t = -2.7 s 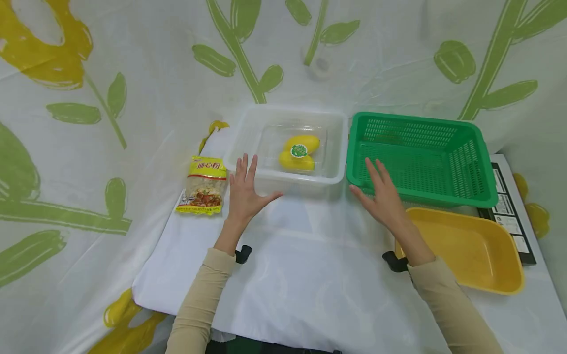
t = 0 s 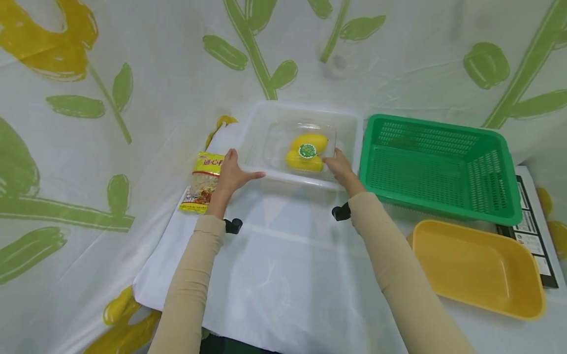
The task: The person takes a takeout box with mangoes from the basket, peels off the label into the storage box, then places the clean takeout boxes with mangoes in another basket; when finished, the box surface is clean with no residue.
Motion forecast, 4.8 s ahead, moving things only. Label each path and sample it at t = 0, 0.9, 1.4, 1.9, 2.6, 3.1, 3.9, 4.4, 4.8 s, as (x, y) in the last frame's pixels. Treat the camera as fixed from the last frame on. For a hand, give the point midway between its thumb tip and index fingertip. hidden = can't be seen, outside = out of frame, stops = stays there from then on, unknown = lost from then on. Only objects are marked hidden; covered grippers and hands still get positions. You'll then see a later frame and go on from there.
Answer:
clear plastic takeout box with two mangoes: (299, 147) (297, 143) (299, 137) (298, 147) (300, 177) (308, 198) (323, 223) (333, 235) (338, 241)
round green and white label sticker: (307, 151) (308, 144) (315, 142) (315, 157) (320, 188) (326, 211) (342, 239) (347, 250) (351, 255)
right hand: (329, 153) (332, 147) (341, 145) (343, 153) (350, 180) (358, 202) (372, 232) (377, 245) (382, 253)

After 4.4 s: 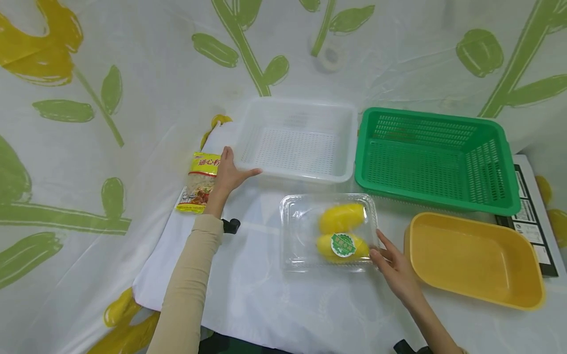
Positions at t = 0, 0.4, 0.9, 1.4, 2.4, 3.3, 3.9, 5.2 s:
round green and white label sticker: (343, 245) (347, 251) (348, 247) (348, 247) (348, 247) (342, 252) (414, 243) (439, 256)
right hand: (373, 240) (378, 248) (381, 251) (380, 249) (381, 233) (347, 258) (423, 248) (450, 260)

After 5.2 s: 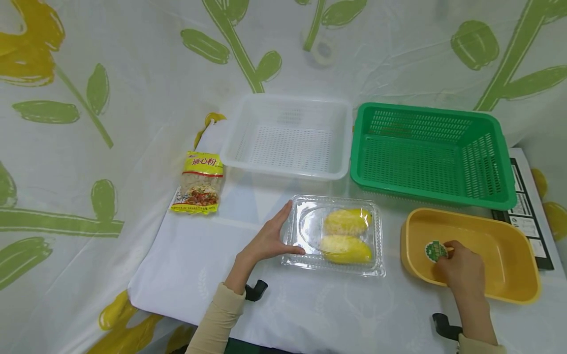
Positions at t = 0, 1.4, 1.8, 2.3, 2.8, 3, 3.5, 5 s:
clear plastic takeout box with two mangoes: hidden (337, 235) (337, 235) (336, 237) (341, 248) (340, 265) (379, 281) (443, 150)
right hand: (446, 255) (412, 231) (375, 232) (377, 236) (383, 254) (385, 265) (438, 277) (508, 153)

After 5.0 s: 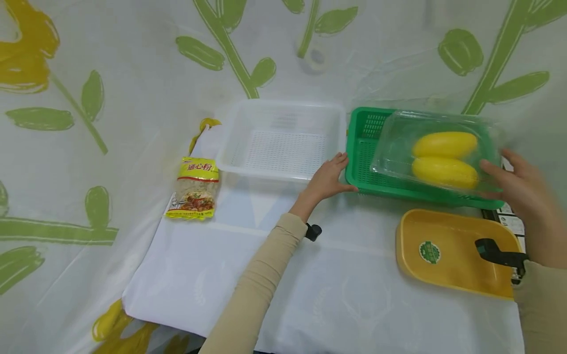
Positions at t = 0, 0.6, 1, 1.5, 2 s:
clear plastic takeout box with two mangoes: (434, 152) (415, 162) (405, 162) stops
right hand: (495, 154) (459, 156) (449, 159) (450, 165) (450, 164)

